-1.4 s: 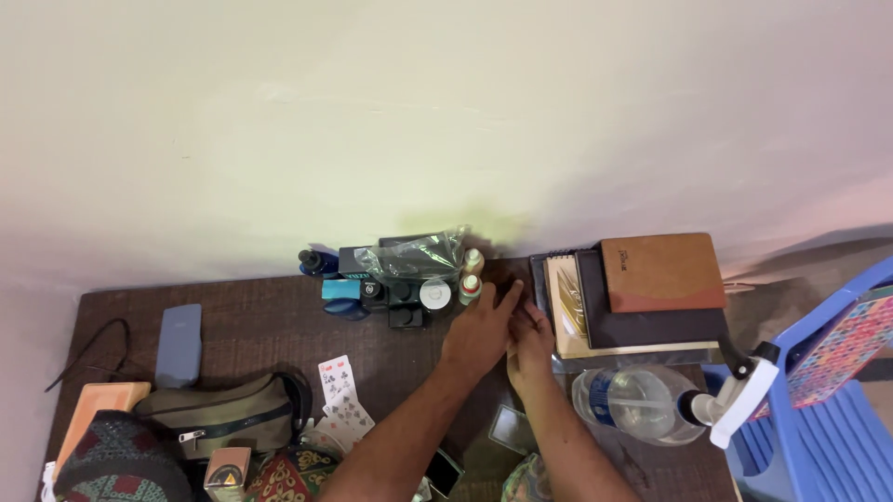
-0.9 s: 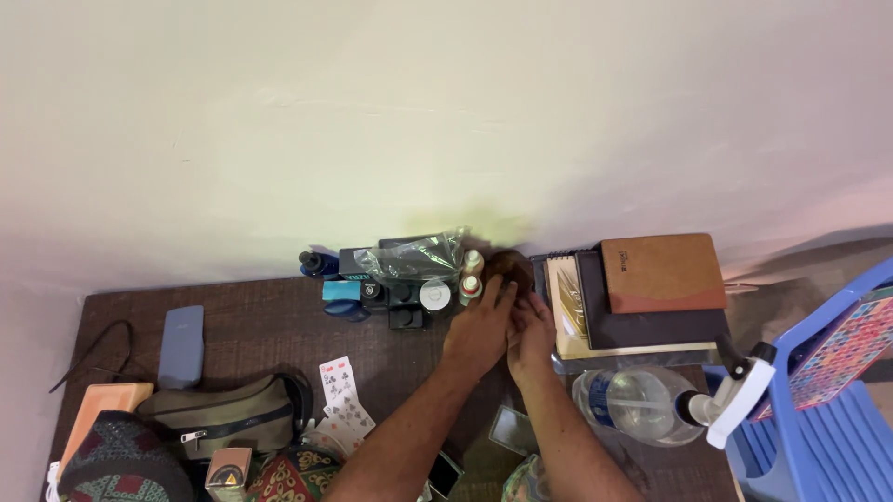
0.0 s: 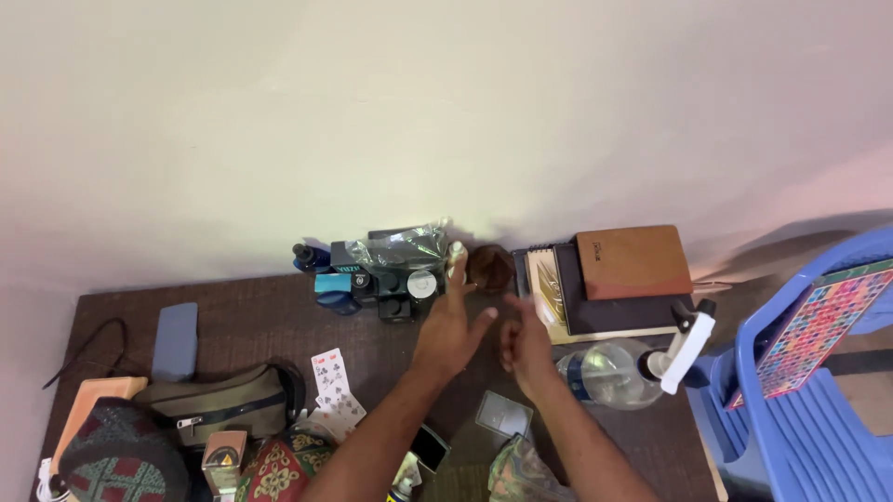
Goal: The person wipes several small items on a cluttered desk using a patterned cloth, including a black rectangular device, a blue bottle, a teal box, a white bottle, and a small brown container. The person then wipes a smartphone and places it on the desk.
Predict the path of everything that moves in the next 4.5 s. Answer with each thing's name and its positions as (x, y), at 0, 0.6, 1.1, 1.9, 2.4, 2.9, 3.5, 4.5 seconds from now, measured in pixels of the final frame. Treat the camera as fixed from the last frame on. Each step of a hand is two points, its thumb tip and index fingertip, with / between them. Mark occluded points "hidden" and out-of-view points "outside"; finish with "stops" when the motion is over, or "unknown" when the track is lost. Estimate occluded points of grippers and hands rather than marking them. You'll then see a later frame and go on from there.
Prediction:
black rectangular box: (427, 449) (427, 449) (456, 451) outside outside outside outside outside
pink patterned cloth: (522, 474) (522, 474) (522, 474) (509, 462) outside outside outside (402, 485)
left hand: (489, 314)/(456, 259) (416, 390)/(417, 361) (428, 476)/(422, 423) outside outside outside outside outside
right hand: (533, 300)/(509, 298) (427, 474)/(443, 396) (480, 458)/(468, 418) (521, 486)/(518, 456) outside outside outside outside/(370, 451)

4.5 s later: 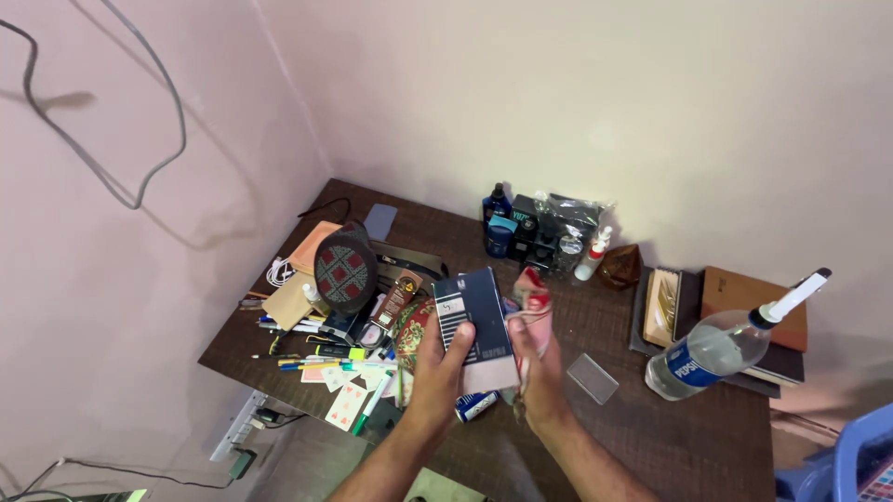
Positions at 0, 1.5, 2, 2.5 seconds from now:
black rectangular box: (474, 329) (370, 194) stops
left hand: (467, 330)/(472, 312) (365, 195)/(352, 189) (373, 200)/(357, 200) (376, 211)/(363, 203)
right hand: (516, 327)/(516, 290) (373, 190)/(389, 202) (381, 196)/(388, 204) (382, 202)/(386, 203)

